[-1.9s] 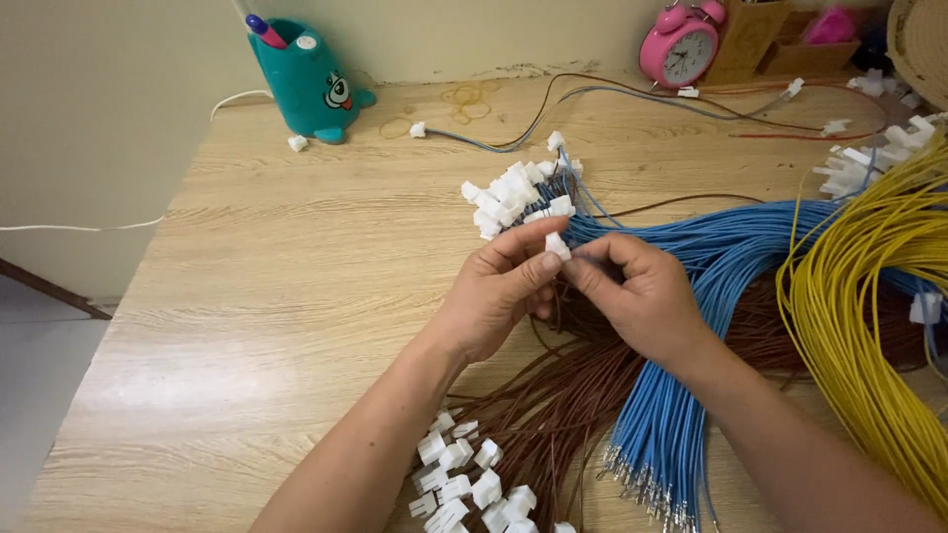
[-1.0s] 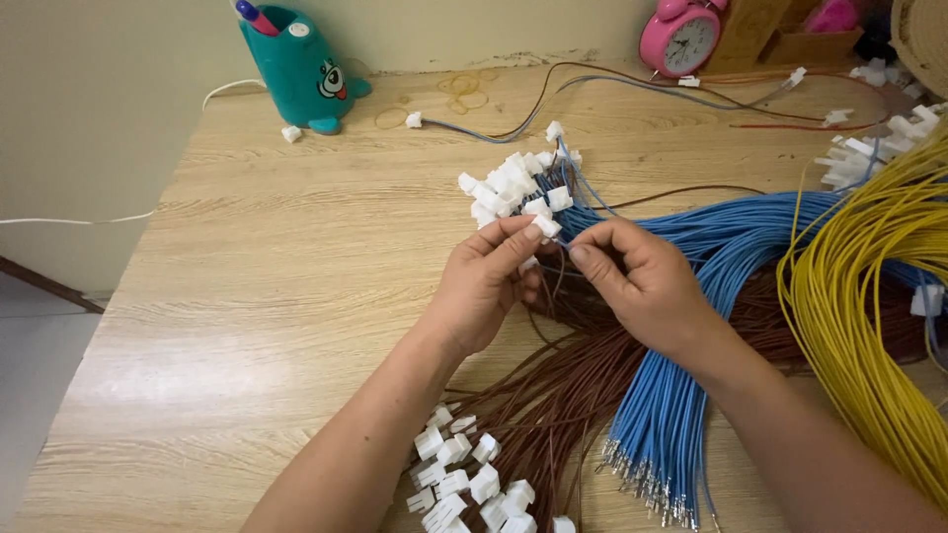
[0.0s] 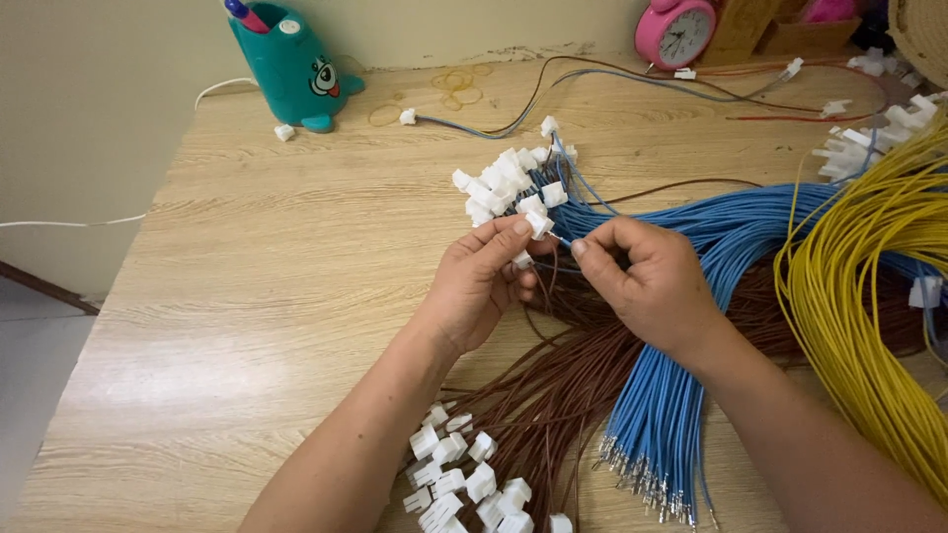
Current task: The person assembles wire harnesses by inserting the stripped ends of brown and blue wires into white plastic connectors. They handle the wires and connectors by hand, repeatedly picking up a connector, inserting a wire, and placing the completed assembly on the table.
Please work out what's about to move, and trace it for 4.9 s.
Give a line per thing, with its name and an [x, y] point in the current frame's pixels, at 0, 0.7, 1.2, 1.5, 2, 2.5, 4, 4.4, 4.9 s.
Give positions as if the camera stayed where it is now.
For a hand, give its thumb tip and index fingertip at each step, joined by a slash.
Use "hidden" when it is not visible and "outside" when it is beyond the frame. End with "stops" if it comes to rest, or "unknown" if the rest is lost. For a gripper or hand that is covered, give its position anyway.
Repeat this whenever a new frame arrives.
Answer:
left hand: [528, 225]/[536, 224] [528, 225]/[538, 224] [528, 226]/[536, 225] [533, 230]/[539, 227] [545, 236]/[545, 233] [544, 236]/[546, 233] [530, 230]/[536, 224] [538, 234]/[544, 228] [547, 237]/[549, 232]

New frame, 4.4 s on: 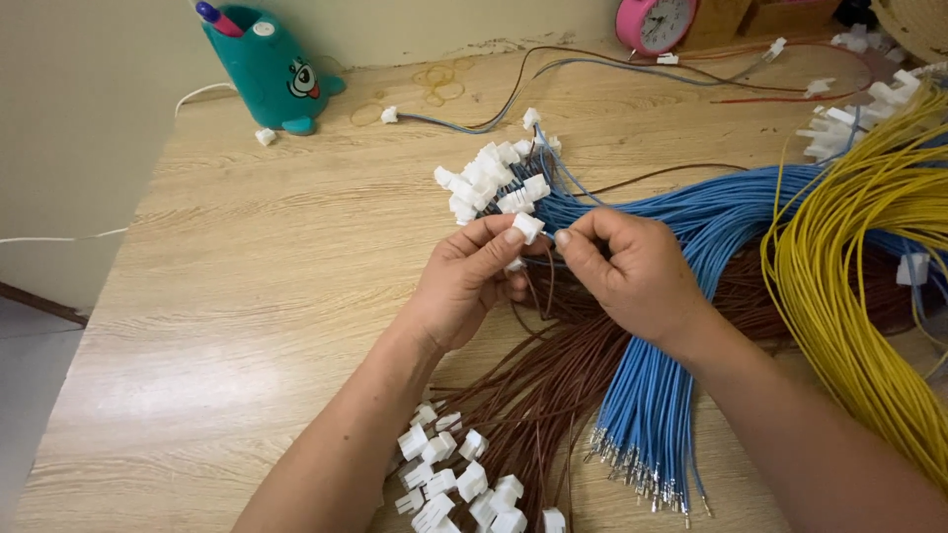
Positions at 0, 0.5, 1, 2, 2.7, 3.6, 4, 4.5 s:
white connector on brown wire: [514, 264] [520, 267] hidden hidden [520, 238] stops
single blue wire: hidden hidden hidden [612, 336] [559, 234] [555, 251] stops
left hand: [520, 230]/[527, 223] [529, 233]/[532, 227] [523, 235]/[502, 230] [538, 257]/[548, 239] [515, 236]/[530, 212] [511, 235]/[529, 220] stops
right hand: [569, 233]/[570, 259] [566, 230]/[559, 248] [623, 367]/[607, 360] [636, 328]/[626, 328] [563, 233]/[562, 235] [569, 250]/[572, 260] [567, 245]/[570, 265] [567, 238]/[576, 265]

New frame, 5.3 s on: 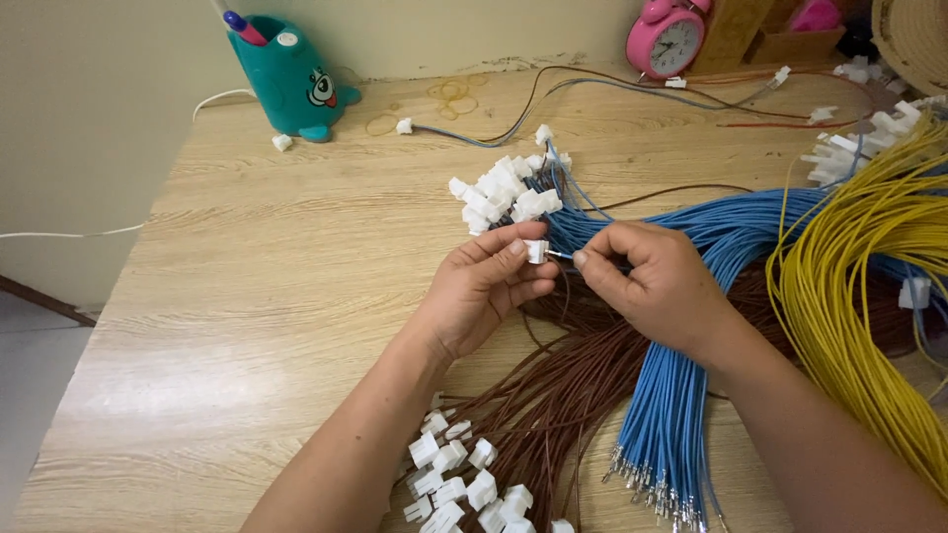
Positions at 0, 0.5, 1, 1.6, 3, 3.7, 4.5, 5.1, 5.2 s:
white connector on brown wire: [536, 252] [550, 262] [517, 243] hidden hidden hidden hidden hidden hidden
white connector on brown wire: hidden hidden hidden [457, 295] [447, 192] [415, 234] [422, 212] [427, 208] [431, 207]
white connector on brown wire: hidden hidden hidden [441, 350] [456, 235] [427, 270] [430, 249] [437, 242] [437, 242]
bundle of brown wires with white connectors: [511, 419] [511, 419] [511, 419] [511, 419] [511, 419] [491, 415] [460, 367] [476, 353] [476, 353]
bundle of blue and brown wires with white connectors: [527, 192] [527, 192] [527, 192] [528, 197] [546, 137] [542, 137] stops
left hand: [525, 246]/[541, 231] [547, 258]/[557, 240] [511, 243]/[519, 231] [478, 221]/[491, 209] [479, 185]/[487, 185] [449, 229]/[454, 230] [450, 206]/[455, 207] [461, 202]/[465, 199] [457, 201]/[455, 191]
right hand: [578, 247]/[590, 272] [575, 259]/[580, 279] [521, 392]/[500, 375] [534, 295]/[533, 304] [557, 229]/[544, 193] outside/[505, 471] [452, 464]/[396, 431] [614, 295]/[595, 288] [604, 319]/[598, 312]

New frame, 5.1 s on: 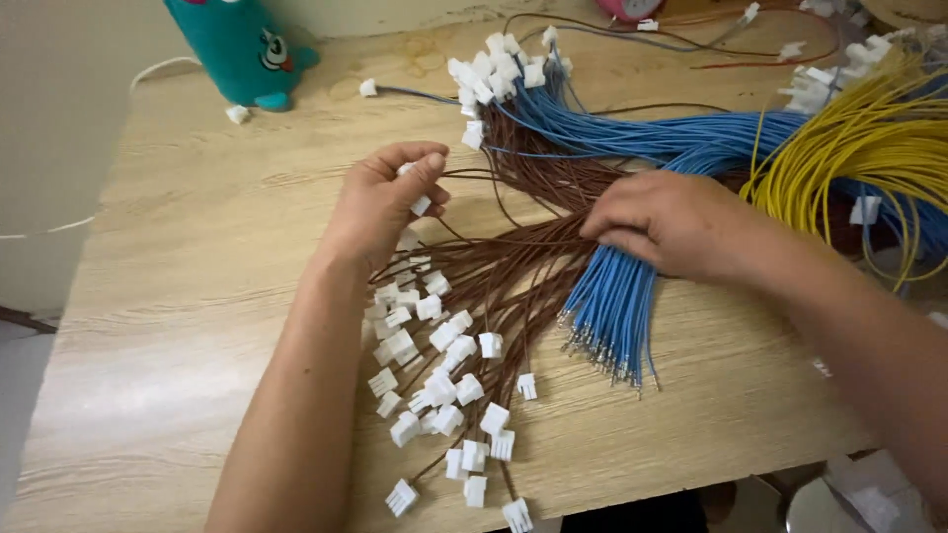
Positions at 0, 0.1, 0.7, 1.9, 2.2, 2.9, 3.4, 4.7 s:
white connector on brown wire: [406, 169] [410, 168] [429, 164] [446, 168] [459, 168] [461, 170] [462, 171] [482, 171]
white connector on brown wire: [419, 204] [420, 204] [444, 208] [458, 203] [463, 205] [476, 216] [465, 214] [457, 227]
small bunch of blue wires: hidden hidden [610, 288] [540, 146] [534, 146] [536, 151] [542, 150] [542, 156]
left hand: [441, 159]/[445, 156] [437, 158]/[433, 148] [458, 160]/[460, 142] [459, 168]/[440, 140] [469, 167]/[467, 147] [489, 173]/[491, 171] [472, 177]/[473, 140] [478, 174]/[479, 153]
right hand: [604, 243]/[584, 238] [595, 268]/[588, 262] [612, 303]/[601, 278] [527, 158]/[534, 170] [522, 166]/[531, 169] [519, 169]/[527, 179] stops

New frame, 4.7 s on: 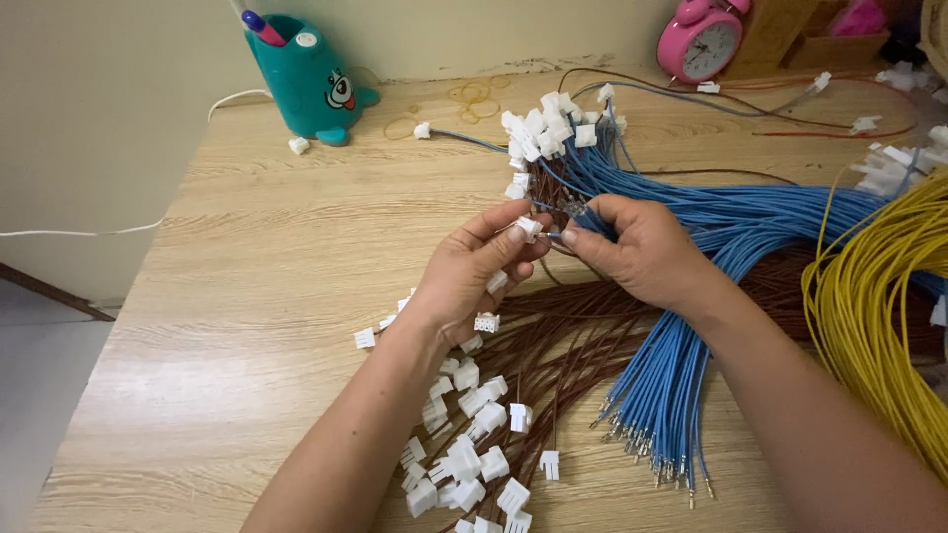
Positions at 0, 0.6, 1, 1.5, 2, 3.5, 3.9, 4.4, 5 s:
white connector on brown wire: [527, 228] [525, 228] [525, 229] [526, 232] [525, 232] [533, 238] [531, 235] [541, 243] [542, 306]
white connector on brown wire: [496, 281] [495, 280] [495, 281] [497, 282] [497, 284] [499, 287] [498, 284] [507, 291] [509, 258]
left hand: [523, 232]/[526, 209] [517, 230]/[521, 213] [516, 230]/[520, 214] [519, 238]/[516, 224] [518, 236]/[513, 223] [524, 238]/[520, 226] [524, 235]/[523, 221] [536, 245]/[539, 225] [500, 215]/[497, 194]
right hand: [567, 227]/[571, 237] [572, 226]/[576, 236] [569, 230]/[579, 237] [571, 237]/[586, 243] [565, 232]/[579, 241] [563, 236]/[579, 245] [564, 230]/[576, 241] [555, 239]/[580, 250] [571, 222]/[574, 215]

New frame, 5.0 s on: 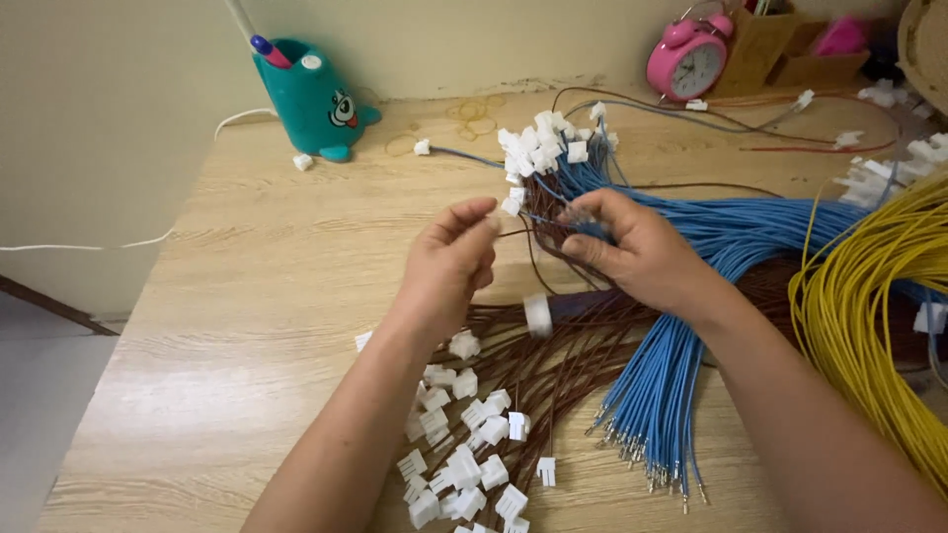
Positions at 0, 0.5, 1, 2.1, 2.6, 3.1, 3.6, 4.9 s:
white connector on brown wire: [538, 314] [549, 361] stops
white connector on brown wire: [506, 267] [508, 237] [511, 249] [513, 242] [523, 245] [524, 244] [533, 247] [566, 373]
small bunch of blue wires: [588, 227] [585, 229] [588, 234] [594, 224] [594, 222] [597, 235] [594, 237] [618, 190]
left hand: [497, 226]/[494, 206] [528, 238]/[529, 231] [540, 248]/[539, 240] [492, 219]/[517, 220] [505, 226]/[525, 227] [522, 248]/[531, 226] [532, 252]/[538, 230] [575, 400]/[529, 372]
right hand: [564, 233]/[567, 226] [570, 244]/[575, 260] [564, 247]/[568, 243] [574, 235]/[567, 234] [568, 232]/[569, 248] [565, 242]/[570, 246] [566, 244]/[570, 247] [596, 202]/[601, 212]

